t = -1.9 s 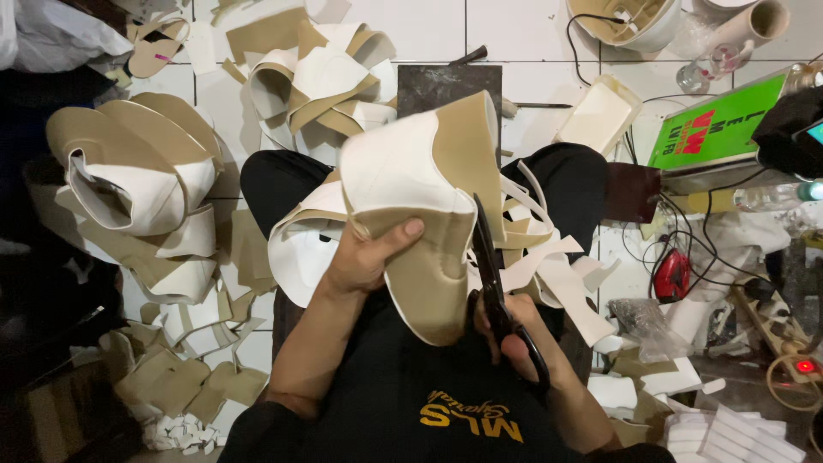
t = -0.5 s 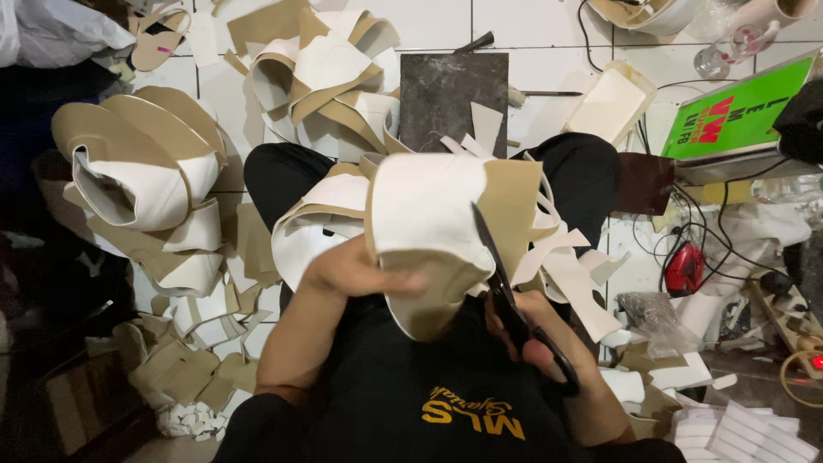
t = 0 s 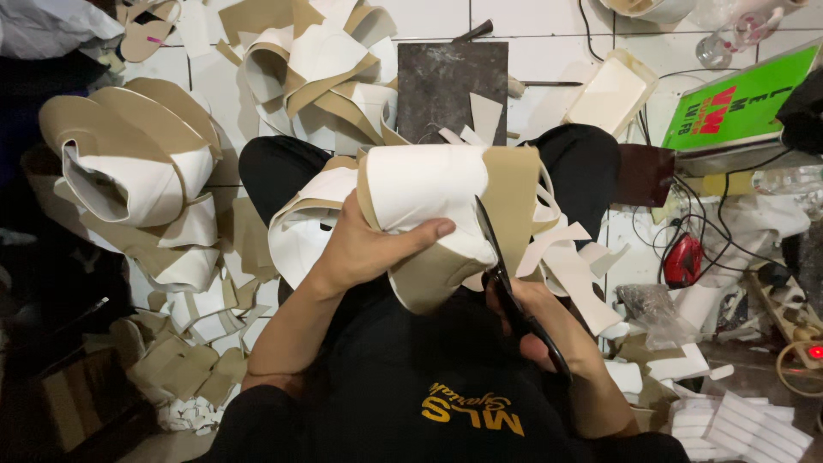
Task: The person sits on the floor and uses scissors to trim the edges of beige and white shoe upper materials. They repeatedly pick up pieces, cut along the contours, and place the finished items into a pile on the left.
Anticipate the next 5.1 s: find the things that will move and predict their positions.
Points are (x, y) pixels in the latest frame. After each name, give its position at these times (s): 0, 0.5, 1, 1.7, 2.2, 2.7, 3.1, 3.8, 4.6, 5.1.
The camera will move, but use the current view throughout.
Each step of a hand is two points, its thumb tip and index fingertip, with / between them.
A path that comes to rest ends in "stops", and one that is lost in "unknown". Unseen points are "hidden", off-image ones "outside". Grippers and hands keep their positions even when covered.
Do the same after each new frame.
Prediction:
large black scissors: (505, 286) (507, 284) (513, 282) (503, 286) (505, 293) (506, 289) (508, 289) (518, 299) (506, 294) (507, 290)
beige and white shoe upper: (435, 216) (445, 230) (439, 221) (439, 239) (446, 241) (438, 241) (430, 244) (430, 252) (421, 242) (427, 242)
left hand: (444, 245)/(428, 179) (466, 247)/(445, 179) (451, 221)/(441, 182) (450, 240)/(450, 203) (460, 244)/(461, 211) (453, 259)/(458, 221) (438, 261)/(447, 217) (410, 295)/(434, 256) (426, 246)/(443, 208) (431, 245)/(445, 205)
right hand: (543, 368)/(495, 321) (549, 358)/(498, 332) (572, 351)/(493, 334) (547, 357)/(498, 334) (538, 362)/(499, 344) (550, 363)/(495, 341) (556, 372)/(511, 351) (582, 369)/(534, 349) (558, 365)/(527, 344) (553, 366)/(523, 343)

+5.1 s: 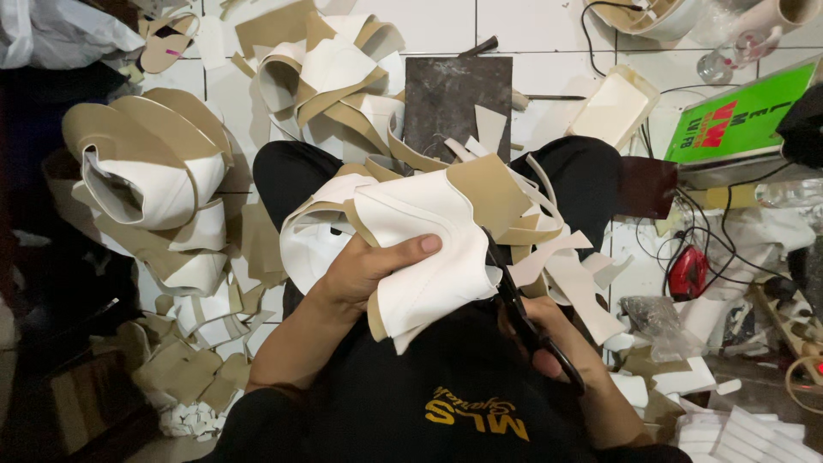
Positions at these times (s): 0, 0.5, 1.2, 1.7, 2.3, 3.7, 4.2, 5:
large black scissors: (509, 296) (507, 299) (504, 299) (504, 301) (496, 303) (482, 303) (485, 307) (480, 302)
beige and white shoe upper: (431, 247) (435, 248) (430, 255) (418, 268) (408, 208) (395, 220) (401, 226) (395, 221)
left hand: (435, 250)/(449, 212) (445, 253)/(460, 220) (439, 264)/(448, 225) (424, 286)/(443, 248) (436, 250)/(413, 189) (419, 245)/(399, 187) (420, 248)/(416, 192) (416, 243)/(390, 186)
right hand: (554, 369)/(525, 349) (537, 365)/(517, 345) (541, 370)/(511, 357) (552, 373)/(522, 359) (536, 365)/(515, 356) (522, 369)/(502, 362) (528, 370)/(513, 369) (518, 369)/(509, 359)

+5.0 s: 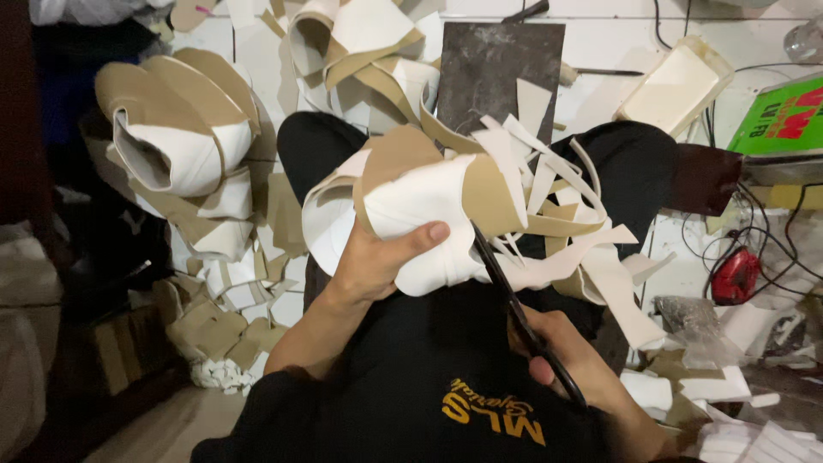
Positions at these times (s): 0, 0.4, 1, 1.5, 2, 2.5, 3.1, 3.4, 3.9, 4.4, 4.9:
large black scissors: (507, 298) (579, 296) (577, 180) (581, 271) (522, 314) (524, 310) (536, 309) (525, 294) (527, 286) (516, 285) (514, 294)
beige and white shoe upper: (422, 208) (402, 194) (404, 225) (393, 219) (405, 211) (424, 224) (438, 243) (407, 206) (418, 223) (413, 195) (418, 199)
left hand: (443, 235)/(419, 170) (403, 228)/(394, 170) (435, 262)/(437, 220) (432, 275)/(427, 211) (443, 267)/(440, 208) (459, 263)/(452, 215) (372, 239)/(431, 223) (450, 239)/(444, 201) (476, 265)/(478, 232) (444, 240)/(438, 202) (446, 268)/(451, 242)
right hand: (543, 376)/(532, 359) (566, 319)/(561, 335) (494, 260)/(538, 232) (542, 331)/(564, 268) (554, 374)/(528, 352) (554, 368)/(525, 354) (596, 370)/(556, 362) (568, 366)/(519, 340) (553, 360)/(507, 340) (549, 372)/(513, 343) (552, 376)/(521, 347)

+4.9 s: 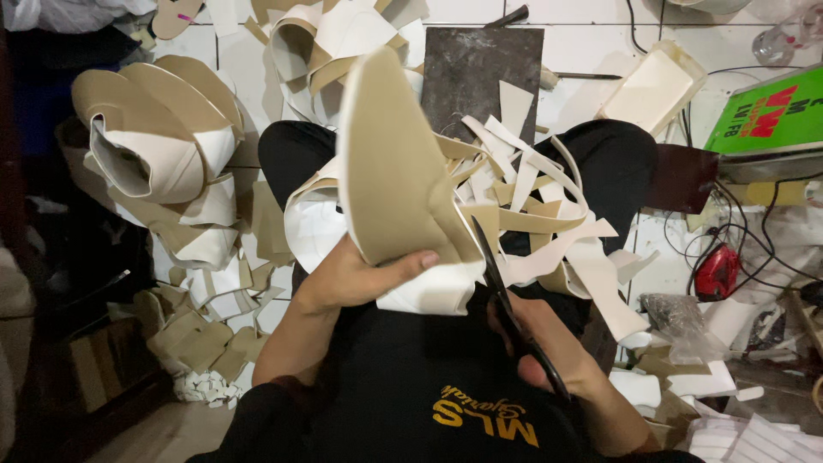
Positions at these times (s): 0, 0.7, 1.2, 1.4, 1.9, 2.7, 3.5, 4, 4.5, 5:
large black scissors: (499, 293) (571, 250) (630, 183) (639, 151) (634, 145) (606, 173) (654, 201) (590, 202) (599, 198) (587, 192)
beige and white shoe upper: (401, 199) (389, 178) (509, 205) (525, 205) (459, 196) (470, 212) (494, 236) (72, 145) (121, 166) (124, 166)
left hand: (430, 268)/(435, 242) (375, 192)/(391, 167) (432, 246)/(438, 265) (441, 280)/(398, 191) (433, 211)/(433, 171) (474, 343)/(495, 279) (454, 281)/(464, 246) (129, 179)/(107, 177) (150, 199)/(117, 205) (227, 98)/(166, 94)
right hand: (538, 372)/(508, 346) (572, 329)/(527, 300) (548, 218)/(561, 176) (542, 226)/(555, 167) (564, 287)/(561, 208) (507, 249)/(542, 226) (556, 229)/(592, 223) (538, 226)/(549, 228) (541, 228)/(552, 230) (534, 216)/(545, 218)

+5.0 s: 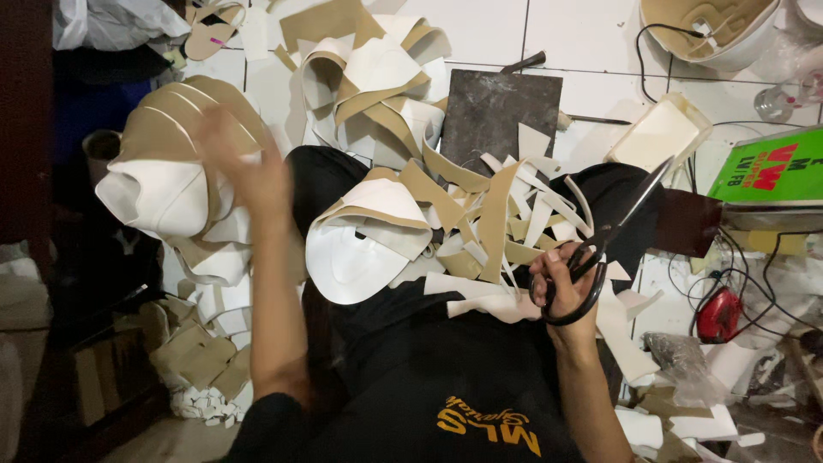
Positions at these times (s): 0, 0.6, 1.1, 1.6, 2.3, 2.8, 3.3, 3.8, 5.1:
large black scissors: (607, 237) (600, 245) (638, 227) (668, 238) (629, 209) (600, 214) (659, 221) (674, 226) (571, 274)
beige and white shoe upper: (381, 72) (331, 33) (472, 230) (501, 235) (483, 241) (493, 229) (476, 252) (534, 228) (430, 188)
left hand: (263, 124)/(207, 118) (292, 48)/(293, 23) (449, 199)/(459, 182) (411, 208)/(442, 205) (446, 243)/(473, 216) (461, 228)/(475, 206) (433, 237)/(437, 189) (422, 191)/(446, 181) (435, 240)/(423, 184)
right hand: (554, 256)/(564, 258) (560, 262)/(569, 262) (513, 267)/(578, 236) (584, 238)/(624, 241) (555, 235)/(603, 228) (522, 258)/(567, 245) (582, 272)/(606, 232) (563, 261)/(614, 251) (568, 342)/(530, 277)

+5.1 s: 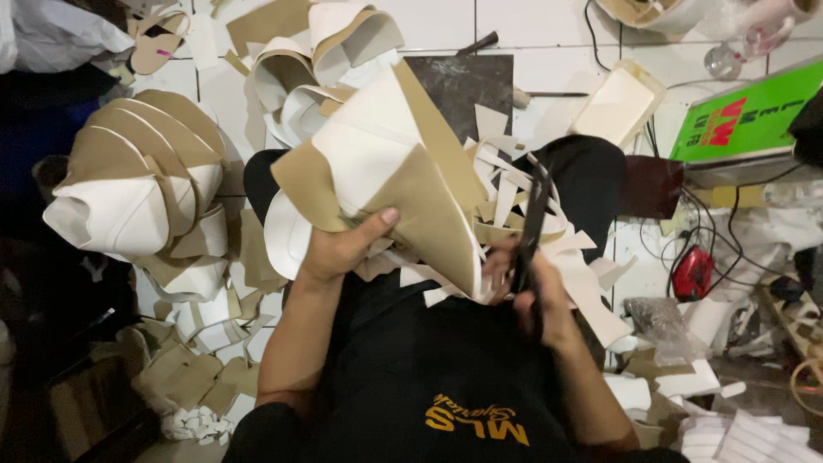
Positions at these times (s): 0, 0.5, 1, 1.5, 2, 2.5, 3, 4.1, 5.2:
large black scissors: (530, 244) (495, 271) (494, 268) (504, 268) (566, 234) (565, 213) (504, 271) (502, 279) (522, 210)
beige and white shoe upper: (379, 174) (384, 172) (401, 188) (422, 214) (445, 223) (430, 251) (395, 197) (426, 221) (443, 225)
left hand: (392, 226)/(373, 171) (388, 221)/(379, 177) (411, 232)/(410, 193) (434, 263)/(439, 232) (421, 329)/(446, 266) (384, 223)/(413, 224) (388, 288)/(386, 223) (406, 309)/(417, 271) (377, 140)/(322, 85)
right hand: (530, 311)/(494, 253) (493, 341)/(483, 273) (491, 338)/(485, 299) (499, 339)/(476, 263) (540, 314)/(524, 267) (473, 268)/(515, 249) (504, 340)/(494, 279) (511, 363)/(492, 312) (461, 247)/(501, 233)

